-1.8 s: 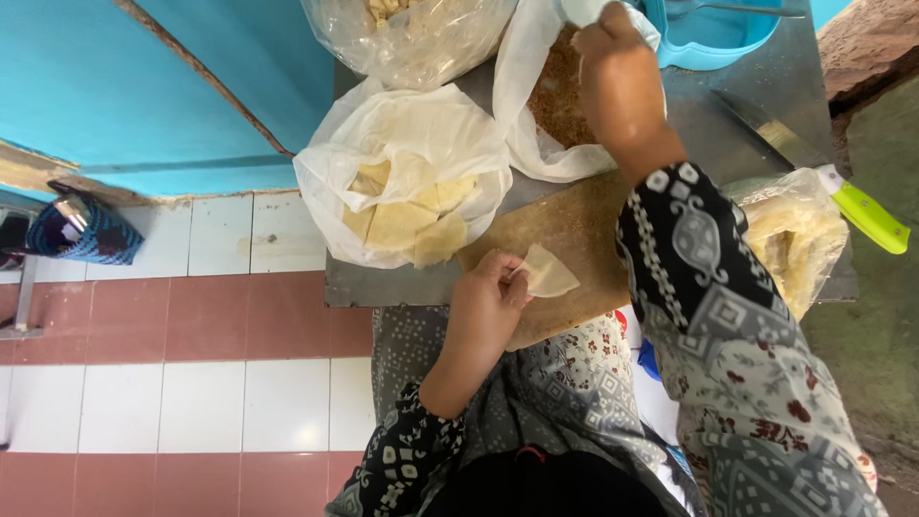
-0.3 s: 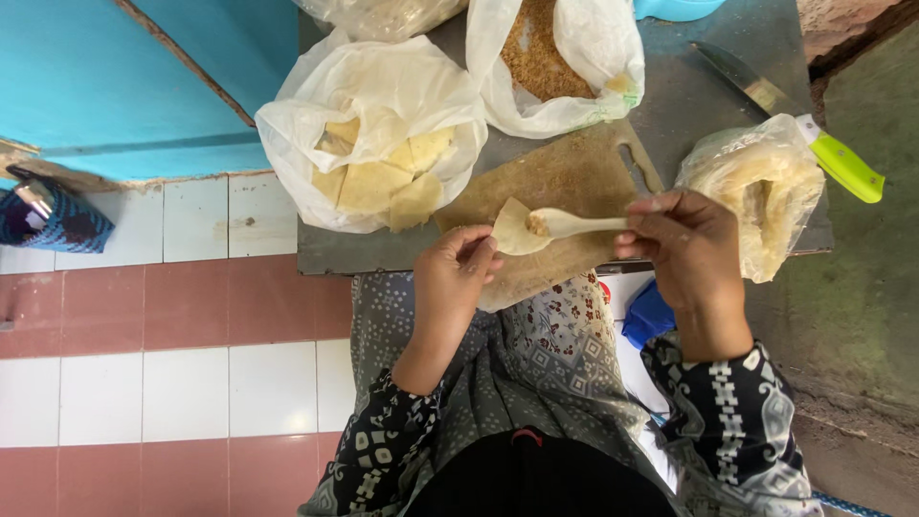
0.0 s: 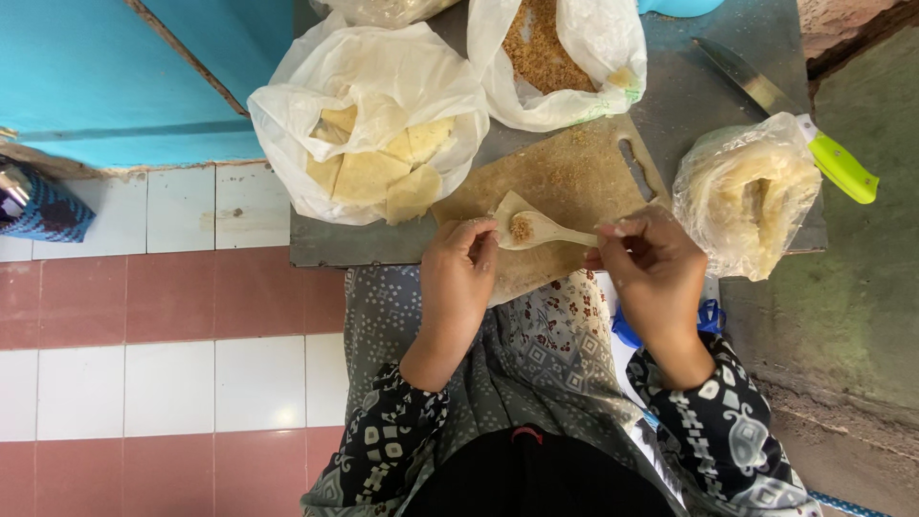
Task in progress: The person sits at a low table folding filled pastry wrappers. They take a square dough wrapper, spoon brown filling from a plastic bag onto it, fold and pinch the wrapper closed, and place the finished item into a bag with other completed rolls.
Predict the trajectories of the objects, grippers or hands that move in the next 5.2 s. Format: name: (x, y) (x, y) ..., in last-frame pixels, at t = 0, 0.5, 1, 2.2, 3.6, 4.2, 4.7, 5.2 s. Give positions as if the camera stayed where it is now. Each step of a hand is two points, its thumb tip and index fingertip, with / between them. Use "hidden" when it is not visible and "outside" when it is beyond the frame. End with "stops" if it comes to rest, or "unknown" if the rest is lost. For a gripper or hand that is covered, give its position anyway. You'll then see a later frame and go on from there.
white plastic spoon: (546, 230) (527, 247) (550, 93) (541, 52) stops
thin dough wrapper: (514, 220) (517, 220) (523, 225) (505, 203) (512, 195) (514, 194) (515, 195) hidden
left hand: (493, 234)/(490, 224) (488, 236)/(479, 215) (503, 242)/(496, 199) (503, 221)/(501, 197) (507, 215)/(499, 204) (503, 202)/(498, 184) (508, 207)/(500, 198) (508, 195)/(504, 151)
right hand: (607, 236)/(608, 232) (555, 325)/(535, 300) (590, 142)/(584, 111) (522, 222)/(518, 175) (521, 226)/(525, 163) (520, 215)/(522, 168) (514, 213)/(521, 163) (524, 197)/(525, 143)

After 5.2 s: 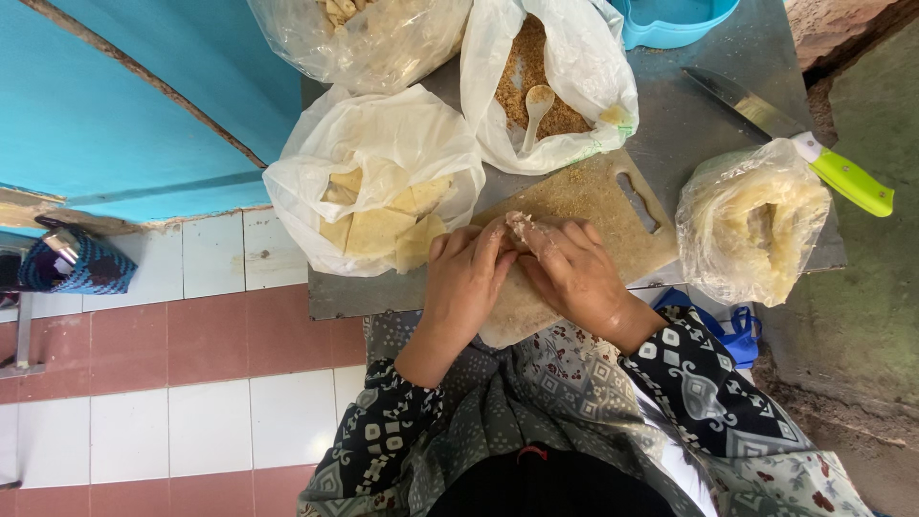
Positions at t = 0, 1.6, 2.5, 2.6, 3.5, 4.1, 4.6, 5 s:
thin dough wrapper: hidden (351, 217) (529, 299) (524, 300) (526, 288) (522, 295) (508, 299) (494, 294)
clear plastic bag of pale paste: (754, 223) (754, 223) (754, 223) (754, 223) (734, 247) (743, 217) (738, 195) (738, 195)
left hand: (511, 256)/(502, 218) (346, 229)/(342, 224) (518, 295)/(507, 269) (510, 298)/(491, 276) (504, 306)/(493, 304) (501, 304)/(488, 280) (486, 305)/(469, 280) (476, 304)/(462, 299)
right hand: (524, 261)/(518, 218) (343, 26)/(335, 11) (580, 280)/(584, 244) (613, 267)/(617, 236) (783, 296)/(761, 280) (845, 240)/(806, 227) (545, 288)/(503, 272) (548, 296)/(504, 258)

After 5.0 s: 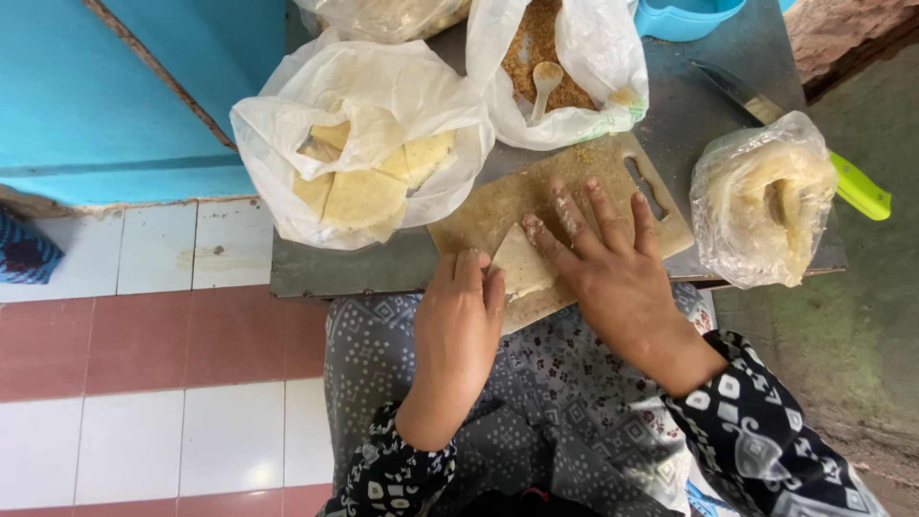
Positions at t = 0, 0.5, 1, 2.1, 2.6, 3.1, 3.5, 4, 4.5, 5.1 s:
white plastic spoon: (544, 86) (544, 86) hidden hidden (558, 62) (604, 101) (574, 250) (548, 278) (542, 47) (539, 52)
thin dough wrapper: (520, 263) (517, 247) (503, 229) (513, 225) (514, 228) (519, 236) (525, 243) (529, 235) (532, 239) (517, 236)
left hand: (499, 273)/(483, 265) (491, 264)/(478, 265) (479, 250)/(471, 241) (487, 246)/(479, 237) (490, 249)/(481, 238) (492, 257)/(485, 241) (504, 262)/(495, 243) (507, 261)/(502, 242) (521, 263)/(517, 247) (516, 259)/(504, 248)
right hand: (579, 269)/(532, 222) (605, 192)/(576, 152) (527, 94)/(489, 53) (527, 56)/outside (597, 27)/outside (681, 77)/(694, 60) (651, 244)/(663, 222) (586, 353)/(593, 346) (601, 145)/(612, 86) (541, 248)/(561, 176)

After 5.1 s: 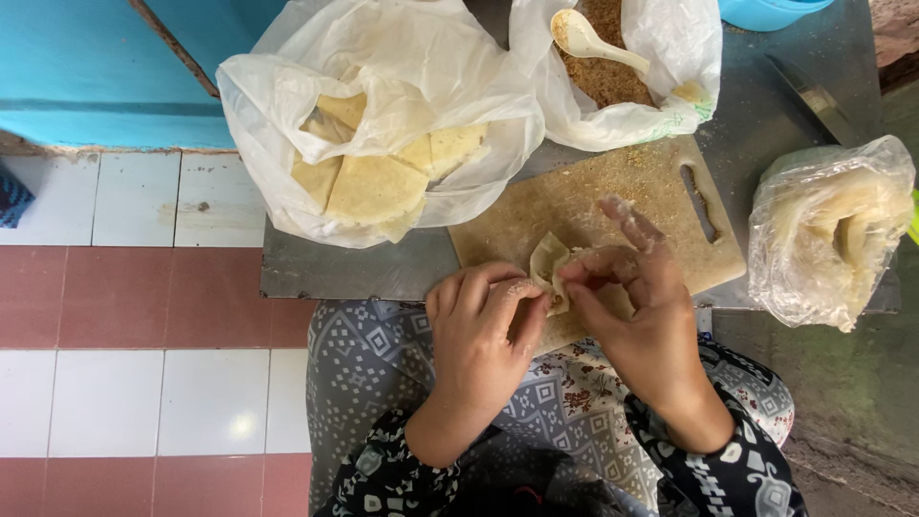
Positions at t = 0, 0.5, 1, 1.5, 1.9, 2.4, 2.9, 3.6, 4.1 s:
left hand: (546, 299)/(534, 288) (546, 312)/(549, 291) (560, 313)/(558, 295) (552, 304)/(545, 282) (544, 308)/(541, 288) (546, 279)/(531, 274) (556, 291)/(552, 269) (550, 286)/(561, 231) (546, 280)/(550, 255)
right hand: (575, 288)/(610, 208) (585, 330)/(578, 291) (575, 292)/(612, 256) (569, 288)/(594, 239) (579, 302)/(599, 271) (568, 277)/(591, 238) (577, 270)/(601, 234) (564, 282)/(582, 225) (567, 275)/(589, 231)

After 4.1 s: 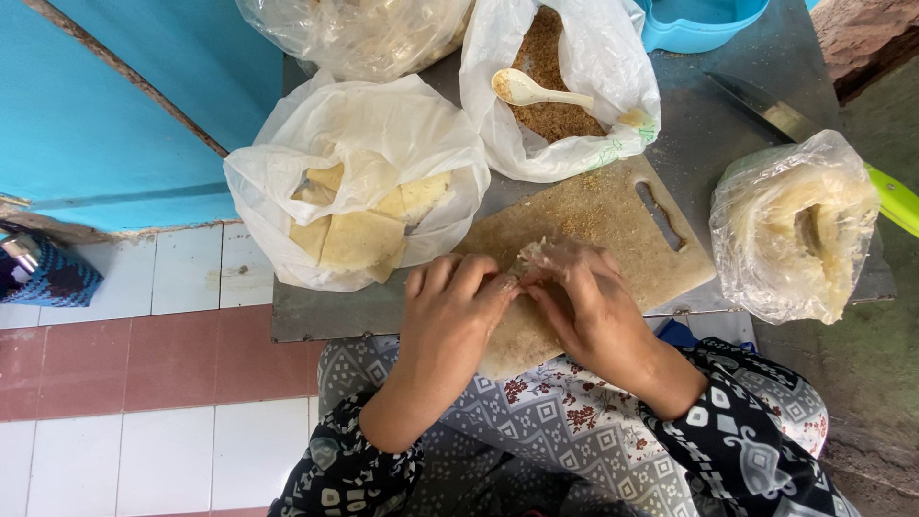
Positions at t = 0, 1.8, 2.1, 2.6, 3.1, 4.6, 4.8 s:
thin dough wrapper: hidden hidden hidden (392, 229) (578, 201) (579, 297) (569, 296)
small stack of dough wrappers: (360, 241) (360, 241) (360, 241) (410, 210) (365, 216) (332, 227) (332, 227)
clear plastic bag of pale paste: (793, 225) (793, 225) (793, 225) (793, 225) (793, 225) (820, 224) (834, 201)
left hand: (511, 302)/(511, 278) (277, 283)/(257, 256) (267, 290)/(245, 270) (368, 236)/(365, 216) (327, 223)/(317, 196) (538, 299)/(527, 261) (529, 304)/(517, 257)
right hand: (530, 294)/(537, 253) (315, 38)/outside (326, 242)/(290, 192) (401, 209)/(392, 148) (611, 184)/(630, 144) outside/(896, 222) (822, 284)/(776, 254)

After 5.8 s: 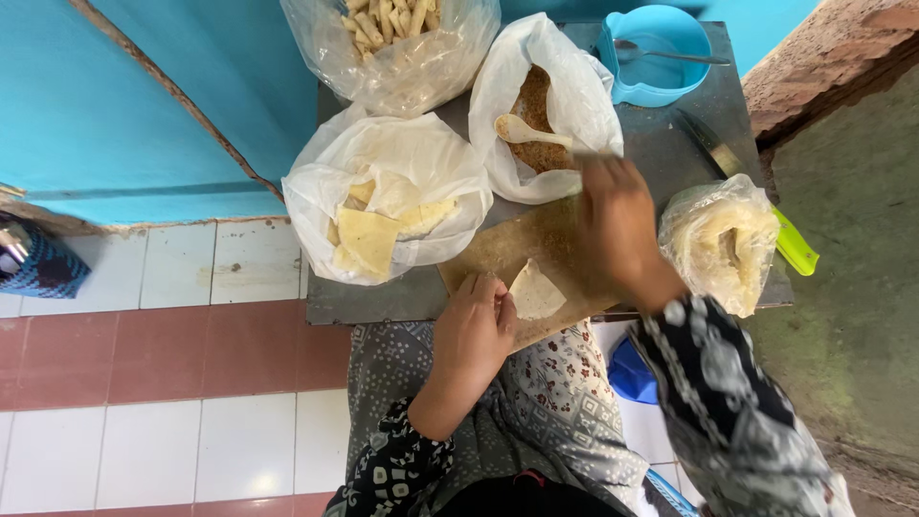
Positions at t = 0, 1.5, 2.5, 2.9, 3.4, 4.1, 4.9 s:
white plastic spoon: (528, 134) (568, 143) (581, 184) (549, 297) (542, 293) (537, 110) (537, 110)
left hand: (506, 298)/(497, 298) (508, 284)/(505, 280) (501, 290)/(496, 288) (504, 298)/(500, 294) (508, 298)/(507, 296) (509, 300)/(508, 293) (508, 302)/(515, 283)
right hand: (584, 185)/(569, 154) (594, 134)/(591, 131) (609, 185)/(606, 184) (578, 307)/(577, 296) (577, 310)/(568, 301) (545, 298)/(554, 291) (533, 304)/(531, 290)

